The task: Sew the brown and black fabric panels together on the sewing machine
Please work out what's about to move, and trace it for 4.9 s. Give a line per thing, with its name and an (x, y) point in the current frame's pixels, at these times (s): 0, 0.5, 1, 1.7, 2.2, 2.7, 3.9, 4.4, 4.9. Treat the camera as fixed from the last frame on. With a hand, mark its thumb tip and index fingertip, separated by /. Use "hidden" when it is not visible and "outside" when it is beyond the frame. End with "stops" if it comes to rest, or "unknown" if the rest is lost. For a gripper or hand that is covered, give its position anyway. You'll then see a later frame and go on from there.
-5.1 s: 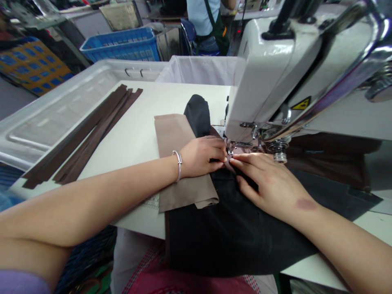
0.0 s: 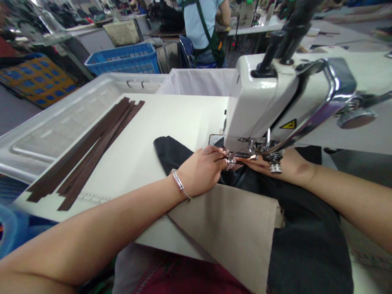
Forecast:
black, brown and tan fabric piece: (257, 208) (260, 203) (241, 184) (230, 184) (230, 176) (221, 185) (235, 194) (232, 180) (228, 179)

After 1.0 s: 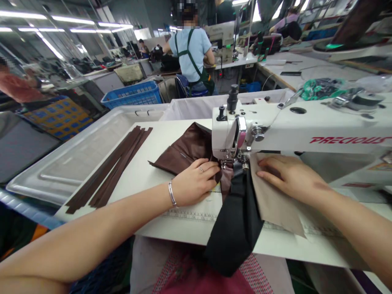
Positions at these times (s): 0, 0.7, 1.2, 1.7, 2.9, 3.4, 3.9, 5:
black, brown and tan fabric piece: (232, 184) (224, 186) (222, 178) (214, 182) (227, 190) (224, 181) (222, 182) (226, 183)
left hand: (212, 195)/(214, 188) (218, 193)/(222, 188) (206, 165)/(212, 163) (158, 192)/(160, 159) (218, 183)/(220, 188) (221, 198)/(223, 193) (221, 198)/(223, 190) (213, 191)/(221, 176)
right hand: (263, 173)/(261, 168) (233, 194)/(225, 180) (234, 188)/(226, 174) (237, 190)/(228, 182) (236, 222)/(224, 207) (238, 207)/(227, 192) (236, 207)/(225, 194) (255, 229)/(252, 235)

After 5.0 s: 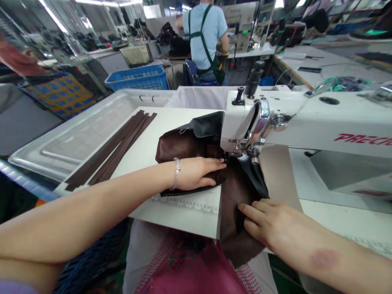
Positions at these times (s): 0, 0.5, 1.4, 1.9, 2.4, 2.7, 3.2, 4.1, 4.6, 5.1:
black, brown and tan fabric piece: (230, 176) (227, 185) (228, 178) (226, 182) (228, 185) (222, 179) (225, 174) (227, 182) (225, 178) (224, 180)
left hand: (215, 183)/(225, 168) (200, 249)/(198, 240) (214, 164)/(216, 151) (218, 166)/(220, 153) (217, 180)/(218, 175) (222, 199)/(230, 185) (220, 220)/(231, 195) (219, 214)/(222, 212) (227, 206)/(215, 208) (217, 242)/(230, 216)
right hand: (255, 224)/(252, 230) (253, 242)/(222, 219) (239, 247)/(218, 216) (245, 246)/(219, 220) (234, 265)/(220, 220) (242, 165)/(248, 156) unknown

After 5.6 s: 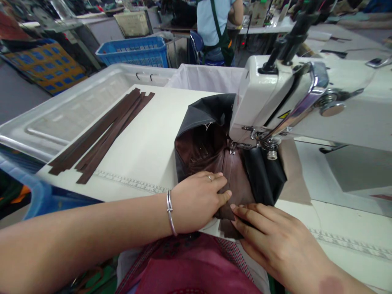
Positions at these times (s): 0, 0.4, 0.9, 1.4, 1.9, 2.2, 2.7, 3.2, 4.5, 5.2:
black, brown and tan fabric piece: (230, 163) (229, 154) (231, 157) (231, 157) (227, 149) (225, 140) (221, 122) (220, 108) (167, 154) (171, 147)
left hand: (223, 210)/(232, 195) (225, 192)/(233, 180) (221, 210)/(227, 206) (223, 216)/(225, 213) (220, 213)/(227, 208) (221, 195)/(224, 193) (224, 173)/(228, 172) (224, 156)/(228, 157) (221, 238)/(214, 211) (200, 169)/(220, 161)
right hand: (244, 233)/(233, 222) (243, 221)/(232, 211) (241, 223)/(231, 212) (242, 224)/(232, 212) (240, 224)/(227, 211) (238, 208)/(229, 196) (238, 186)/(232, 173) (236, 174)/(233, 159) (234, 184)/(223, 173) outside

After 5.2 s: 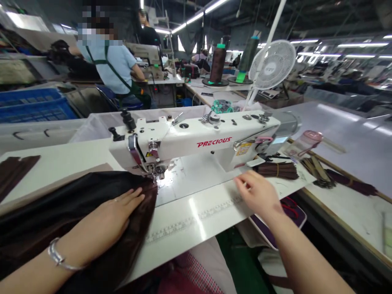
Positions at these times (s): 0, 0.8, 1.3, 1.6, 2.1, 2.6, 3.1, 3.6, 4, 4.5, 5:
black, brown and tan fabric piece: (77, 212) (51, 230) (28, 258) (28, 258) (57, 235) (61, 230) (60, 230) (62, 231) (57, 233) (40, 232) (21, 243)
short brown fabric strip: hidden (269, 162) (148, 227) (144, 189) (153, 193) (152, 186) (153, 186) (154, 186) (154, 185) hidden hidden
left hand: (126, 213)/(146, 195) (134, 204)/(144, 195) (159, 209)/(165, 213) (139, 196)/(147, 192) (147, 195)/(150, 193) (148, 193)/(152, 191) (149, 193)/(154, 189) (152, 192)/(155, 190) (152, 188)/(155, 187) (152, 187)/(155, 187) (130, 204)/(137, 197)
right hand: (241, 182)/(237, 183) (272, 170)/(268, 165) (139, 277)/(135, 288) (159, 231)/(151, 228) (161, 204)/(154, 203) (164, 193)/(158, 186) (166, 192)/(159, 187) (164, 192)/(159, 186) (166, 192)/(159, 185) (166, 192)/(157, 187) (170, 194)/(160, 190)

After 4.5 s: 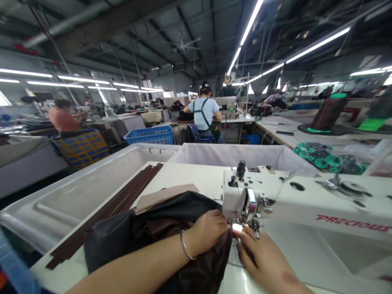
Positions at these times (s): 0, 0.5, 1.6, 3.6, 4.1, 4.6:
black, brown and tan fabric piece: (159, 230) (154, 235) outside hidden hidden hidden
left hand: (229, 232)/(230, 232) (211, 242)/(218, 238) (113, 259)/(124, 228) outside unknown
right hand: (243, 246)/(233, 233) (249, 254)/(236, 240) (172, 281)/(171, 286) unknown

